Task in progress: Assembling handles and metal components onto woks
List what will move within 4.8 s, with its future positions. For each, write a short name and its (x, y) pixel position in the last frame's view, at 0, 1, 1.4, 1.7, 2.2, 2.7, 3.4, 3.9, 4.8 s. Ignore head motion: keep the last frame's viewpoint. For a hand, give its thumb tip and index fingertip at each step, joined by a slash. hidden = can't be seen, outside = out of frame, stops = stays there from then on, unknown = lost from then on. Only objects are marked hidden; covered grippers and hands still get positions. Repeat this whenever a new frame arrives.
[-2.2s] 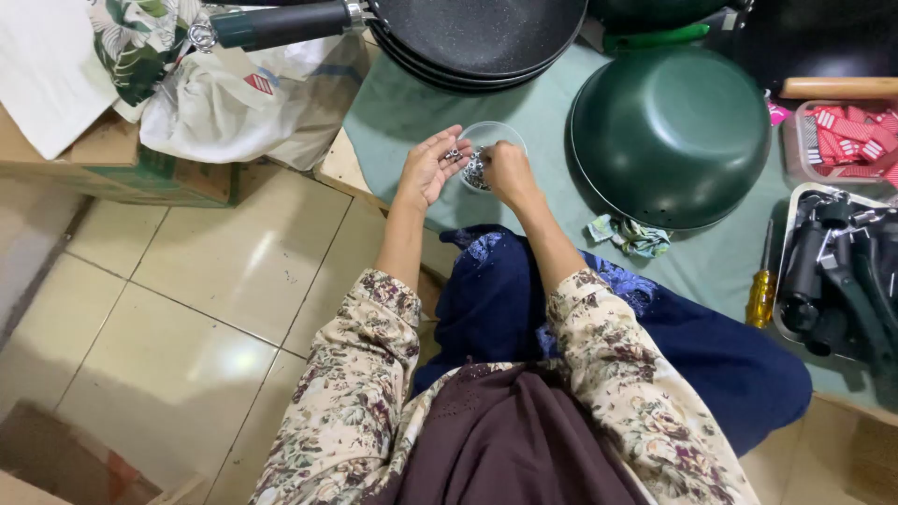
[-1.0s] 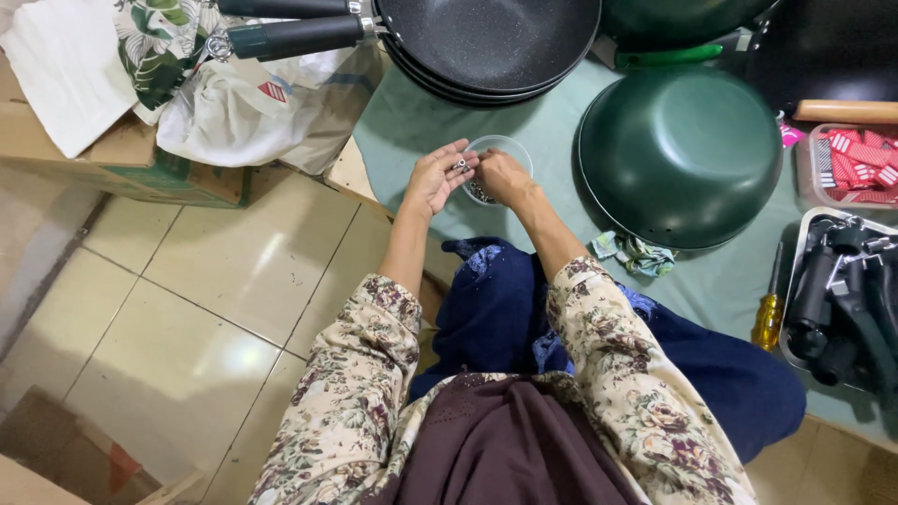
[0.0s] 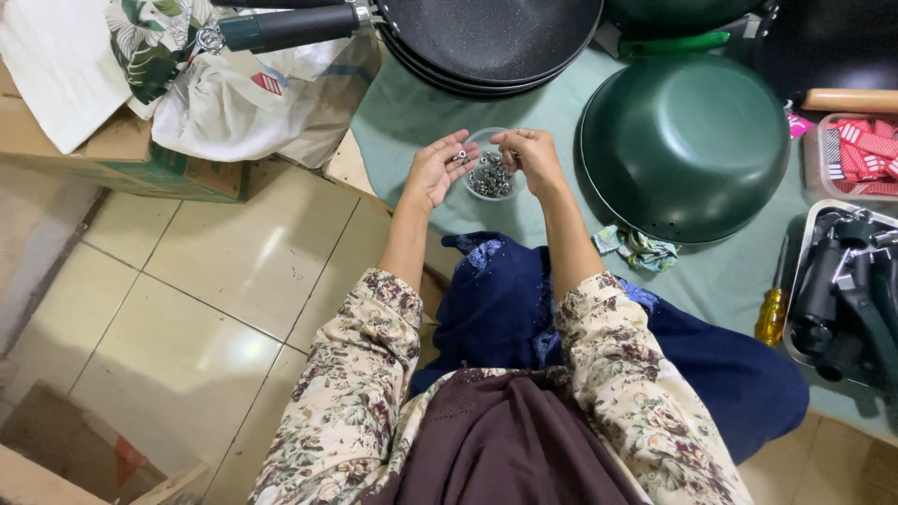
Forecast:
handful of small metal nuts: (459, 156) (461, 160) (503, 158) (627, 204) (772, 296) (789, 302) (813, 310) stops
handful of small metal screws: (512, 157) (537, 168) (550, 174) (657, 218) (773, 292) (784, 295) (801, 300) stops
left hand: (459, 146)/(463, 132) (461, 146)/(465, 132) (490, 130)/(500, 123) (589, 159)/(601, 155) (730, 254)/(732, 261) (740, 264)/(732, 277) (729, 262)/(732, 261) (843, 250)/(847, 245) (844, 245)/(846, 230)
right hand: (504, 146)/(495, 139) (498, 157)/(501, 162) (534, 148)/(530, 150) (627, 185)/(621, 184) (739, 274)/(743, 279) (725, 266)/(724, 269) (759, 274)/(753, 269) outside (879, 230)/(889, 232)

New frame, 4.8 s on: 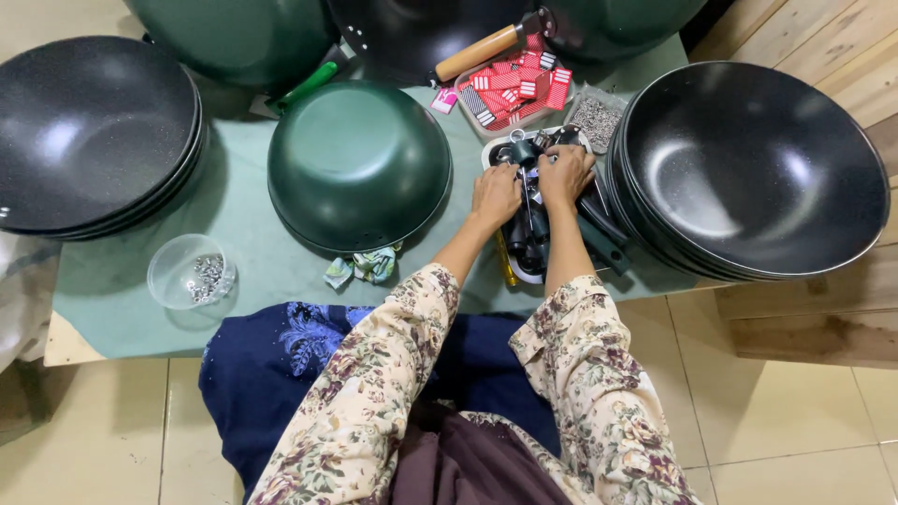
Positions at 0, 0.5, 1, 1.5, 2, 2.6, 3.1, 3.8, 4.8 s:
dark green wok: (359, 167) (359, 167) (359, 167) (359, 167) (365, 151) (365, 143) (368, 141) (366, 141) (375, 140)
metal handle bracket: hidden (549, 149) (417, 211) (408, 218) (416, 201) (388, 211) (395, 208) stops
left hand: (521, 181)/(518, 167) (473, 199)/(480, 186) (383, 252)/(388, 252) (381, 248)/(375, 243) (366, 210)/(360, 205) (375, 191)/(381, 211) (388, 195)/(394, 206) stops
right hand: (540, 157)/(547, 155) (542, 154)/(544, 150) (425, 205)/(421, 198) (415, 215)/(411, 201) (420, 199)/(426, 177) (395, 199)/(396, 178) (396, 196)/(395, 173) (398, 198)/(398, 177) (530, 162)/(528, 154)

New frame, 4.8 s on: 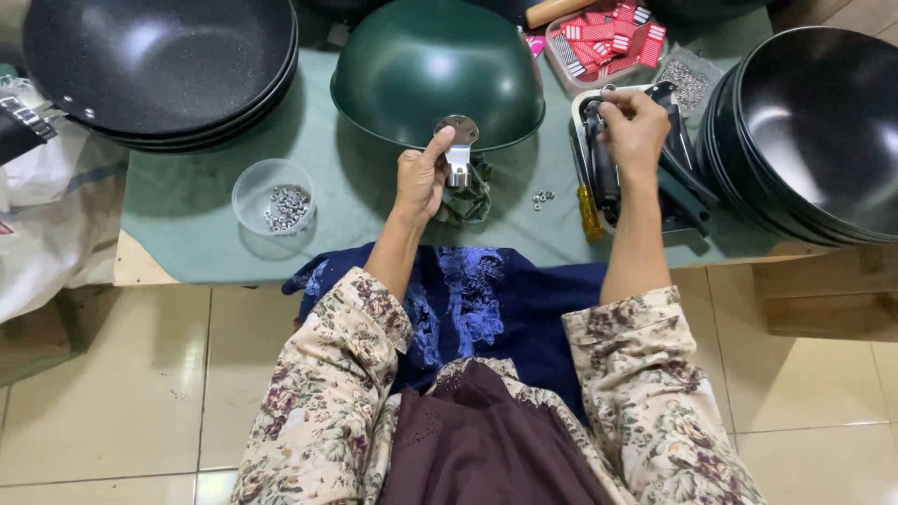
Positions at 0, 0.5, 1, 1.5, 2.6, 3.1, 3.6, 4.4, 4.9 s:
left hand: (445, 136)/(450, 144) (454, 128)/(452, 138) (452, 128)/(449, 133) (454, 123)/(451, 130) (451, 121)/(451, 130) (446, 120)/(446, 124) (447, 125)/(446, 125) (450, 123)/(450, 130) (448, 119)/(447, 133)
right hand: (606, 108)/(605, 98) (634, 157)/(636, 148) (550, 184)/(548, 178) (551, 185)/(552, 184) (526, 163)/(526, 157) (460, 135)/(462, 120) (460, 134)/(462, 117) (463, 134)/(467, 111) (474, 141)/(476, 111)

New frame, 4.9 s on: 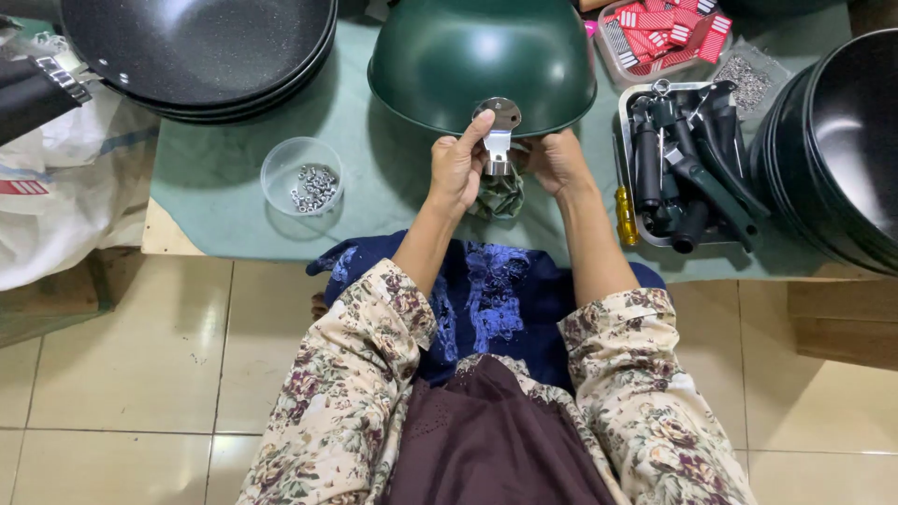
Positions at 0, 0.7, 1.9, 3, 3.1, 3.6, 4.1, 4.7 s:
dark green wok: (481, 59) (485, 61) (480, 62) (470, 64) stops
metal handle bracket: (497, 133) (496, 135) (497, 139) (492, 148) stops
left hand: (491, 115)/(488, 128) (490, 118)/(486, 137) (493, 120)/(483, 143) (487, 127)/(484, 146) (489, 126)/(484, 146) (490, 128)/(485, 148) (490, 125)/(484, 152) (490, 121)/(479, 152)
right hand: (514, 137)/(519, 106) (591, 194)/(587, 191) (571, 128)/(578, 123) (492, 118)/(489, 114) (489, 118)/(487, 114) (490, 120)/(492, 113) (497, 120)/(495, 113) (498, 117)/(498, 114)

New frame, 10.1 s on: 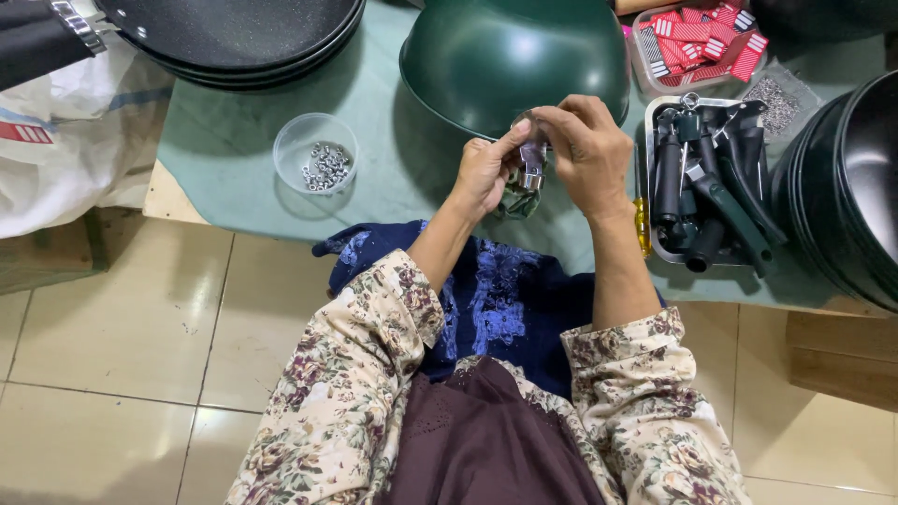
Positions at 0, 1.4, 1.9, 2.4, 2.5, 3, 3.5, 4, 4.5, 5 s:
right hand: (544, 117)/(538, 113) (572, 130)/(548, 114) (577, 136)/(554, 95) (554, 126)/(551, 107) (545, 127)/(543, 112) (547, 124)/(555, 124) (553, 124)/(552, 119) (603, 119)/(607, 99) (617, 189)/(615, 183) (619, 183)/(615, 189)

